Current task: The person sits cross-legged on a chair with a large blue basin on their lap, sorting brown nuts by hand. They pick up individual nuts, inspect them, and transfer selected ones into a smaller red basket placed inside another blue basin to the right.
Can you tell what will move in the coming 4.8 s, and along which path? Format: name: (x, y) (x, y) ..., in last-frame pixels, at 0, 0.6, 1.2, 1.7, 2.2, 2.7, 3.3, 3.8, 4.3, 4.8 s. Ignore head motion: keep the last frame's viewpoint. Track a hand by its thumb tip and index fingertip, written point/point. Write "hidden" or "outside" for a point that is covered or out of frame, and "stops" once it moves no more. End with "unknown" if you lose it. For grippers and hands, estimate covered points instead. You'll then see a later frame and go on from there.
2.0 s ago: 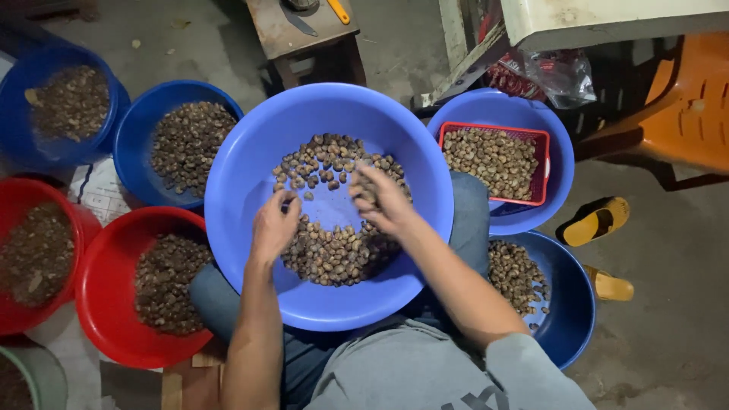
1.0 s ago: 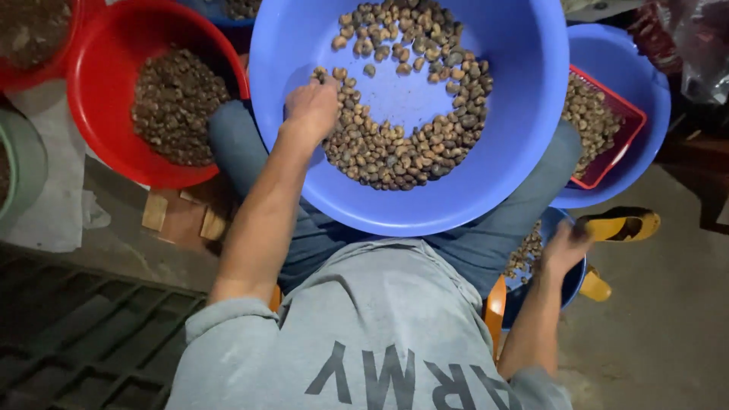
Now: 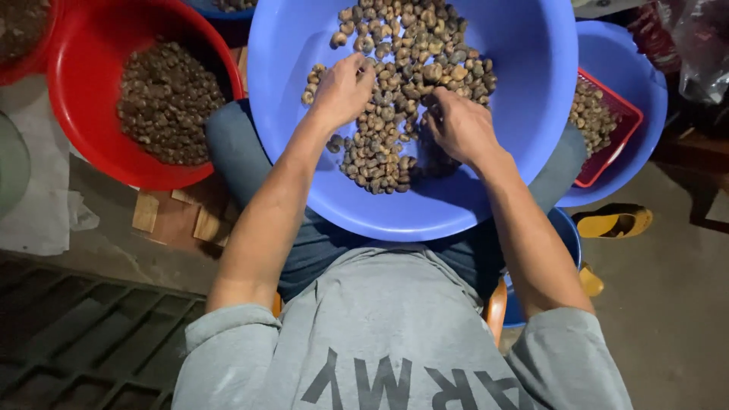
handful of brown nuts: hidden hidden hidden hidden hidden hidden (456, 80) (410, 92) (475, 63) (432, 87)
left hand: (369, 73)/(369, 71) (376, 103)/(371, 85) (383, 67)/(381, 88) (380, 117)/(378, 94) (377, 111)/(371, 99) (377, 115)/(369, 104) (383, 86)/(380, 81) (384, 95)/(388, 79) (390, 67)/(398, 74) (394, 96)/(391, 91)
right hand: (434, 116)/(437, 106) (406, 101)/(402, 91) (397, 118)/(395, 96) (402, 113)/(400, 100) (394, 115)/(395, 103) (393, 117)/(391, 104) (466, 43)/(447, 65) (405, 95)/(412, 86) (503, 25)/(473, 44) (423, 89)/(435, 85)

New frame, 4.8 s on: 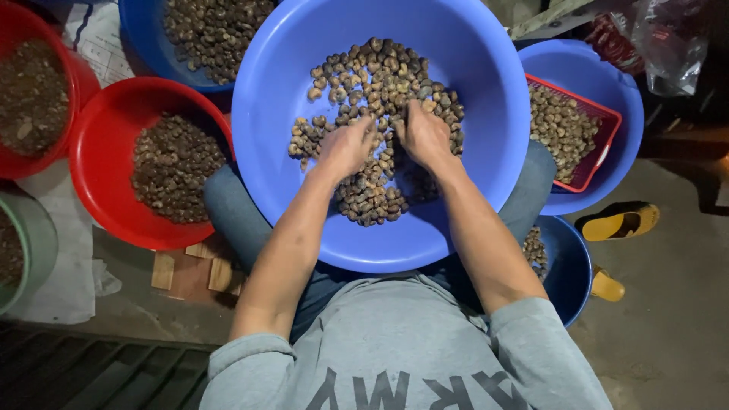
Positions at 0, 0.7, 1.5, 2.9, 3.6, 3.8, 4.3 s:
handful of brown nuts: (406, 121) (405, 122) (405, 124) hidden (373, 144) stops
left hand: (371, 134)/(368, 130) (370, 149)/(365, 145) (354, 104)/(365, 116) (366, 120)/(369, 125) (372, 114)/(377, 112) (369, 111)/(375, 109) (349, 102)/(359, 97)
right hand: (398, 123)/(409, 119) (403, 97)/(410, 105) (400, 94)/(394, 105) (392, 143)/(392, 135) (378, 109)/(363, 119) (383, 105)/(368, 116) (375, 113)/(373, 114)

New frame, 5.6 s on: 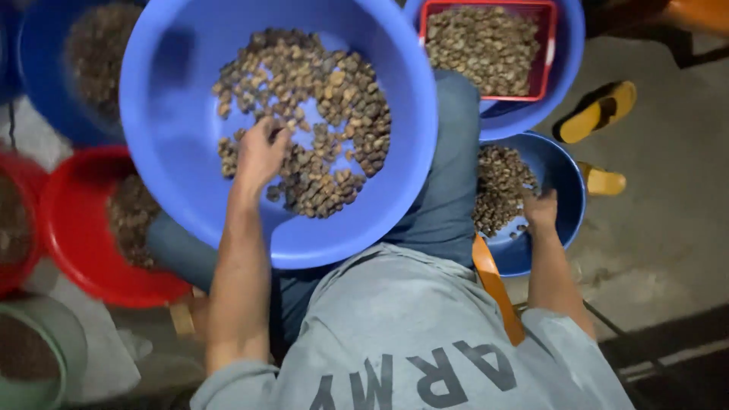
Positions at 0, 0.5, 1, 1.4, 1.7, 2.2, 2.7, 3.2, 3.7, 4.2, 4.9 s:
left hand: (286, 135)/(285, 132) (268, 140)/(263, 128) (258, 139)/(265, 129) (274, 143)/(279, 136) (290, 139)/(296, 140) (293, 151)/(284, 140) (284, 137)/(293, 141) (295, 133)/(295, 136) (302, 148)/(294, 143) (301, 152)/(292, 149) (258, 109)/(276, 115)
right hand: (523, 189)/(537, 189) (387, 123)/(379, 108) (314, 166)/(280, 141) (343, 97)/(331, 65) (335, 106)/(328, 91) (310, 139)/(308, 135) (306, 103)/(300, 111) (312, 135)/(317, 127) (290, 83)/(292, 99) (307, 124)/(315, 123) (317, 140)/(313, 124)

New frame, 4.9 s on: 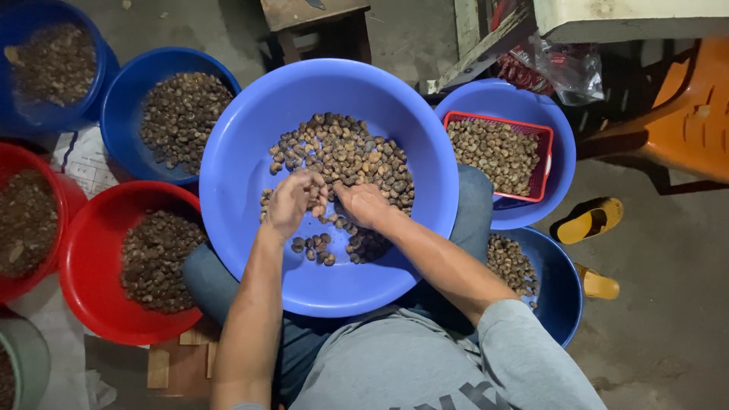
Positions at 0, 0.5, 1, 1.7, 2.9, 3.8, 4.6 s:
handful of brown nuts: hidden hidden hidden (345, 181) (342, 162) hidden (341, 176)
left hand: (309, 174)/(320, 180) (310, 176)/(309, 185) (315, 196)/(317, 194) (295, 156)/(304, 173) (328, 187)/(317, 186) (311, 163)/(312, 178) (316, 206)/(309, 201)
right hand: (344, 205)/(342, 191) (348, 201)/(344, 191) (339, 163)/(342, 165) (336, 165)/(333, 167) (325, 165)/(335, 167) (341, 207)/(325, 197) (331, 149)/(324, 163)

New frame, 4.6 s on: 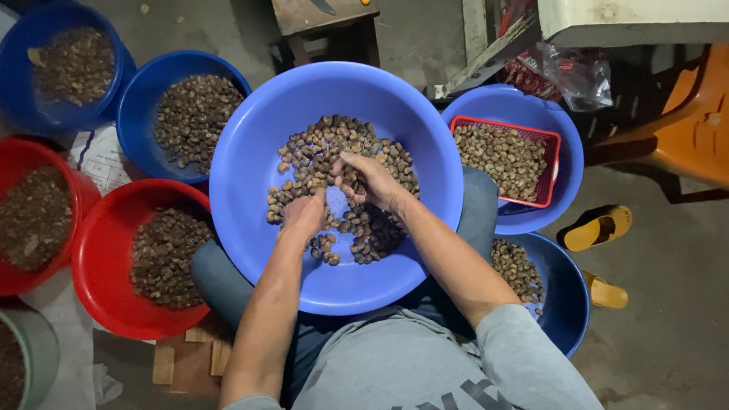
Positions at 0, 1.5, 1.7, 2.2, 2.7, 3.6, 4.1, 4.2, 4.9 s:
handful of brown nuts: (353, 180) (368, 165) (366, 169) (350, 182) (333, 194) (445, 183) (513, 271) (513, 281) hidden
left hand: (326, 209)/(318, 205) (337, 203)/(337, 190) (340, 203)/(342, 198) (330, 186)/(328, 180) (321, 178)/(328, 172) (310, 168)/(312, 174) (316, 175)/(315, 179) (317, 176)/(316, 180) (320, 179)/(321, 186)
right hand: (344, 152)/(336, 167) (366, 134)/(364, 153) (356, 151)/(359, 161) (355, 195)/(351, 186) (329, 178)/(327, 192) (453, 148)/(440, 163) (527, 255)/(517, 259) (525, 267)/(518, 269) (423, 178)/(419, 161)

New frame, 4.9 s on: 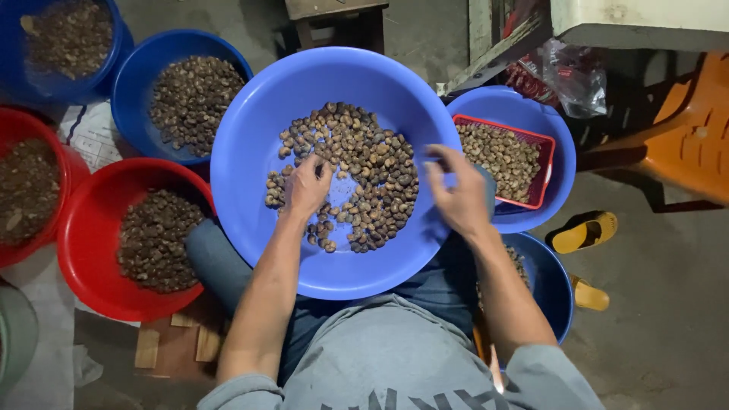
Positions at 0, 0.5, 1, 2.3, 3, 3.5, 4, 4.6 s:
left hand: (323, 165)/(324, 172) (326, 167)/(324, 179) (346, 196)/(349, 190) (342, 202)/(340, 194) (339, 200)/(337, 196) (339, 194)/(339, 187) (350, 203)/(346, 192) (345, 202)/(338, 197)
right hand: (430, 167)/(428, 149) (365, 180)/(359, 165) (366, 178)/(362, 175) (367, 180)/(360, 175) (359, 186)/(353, 181) (360, 187)/(356, 183) (363, 181)/(366, 161) (353, 175)/(356, 179)

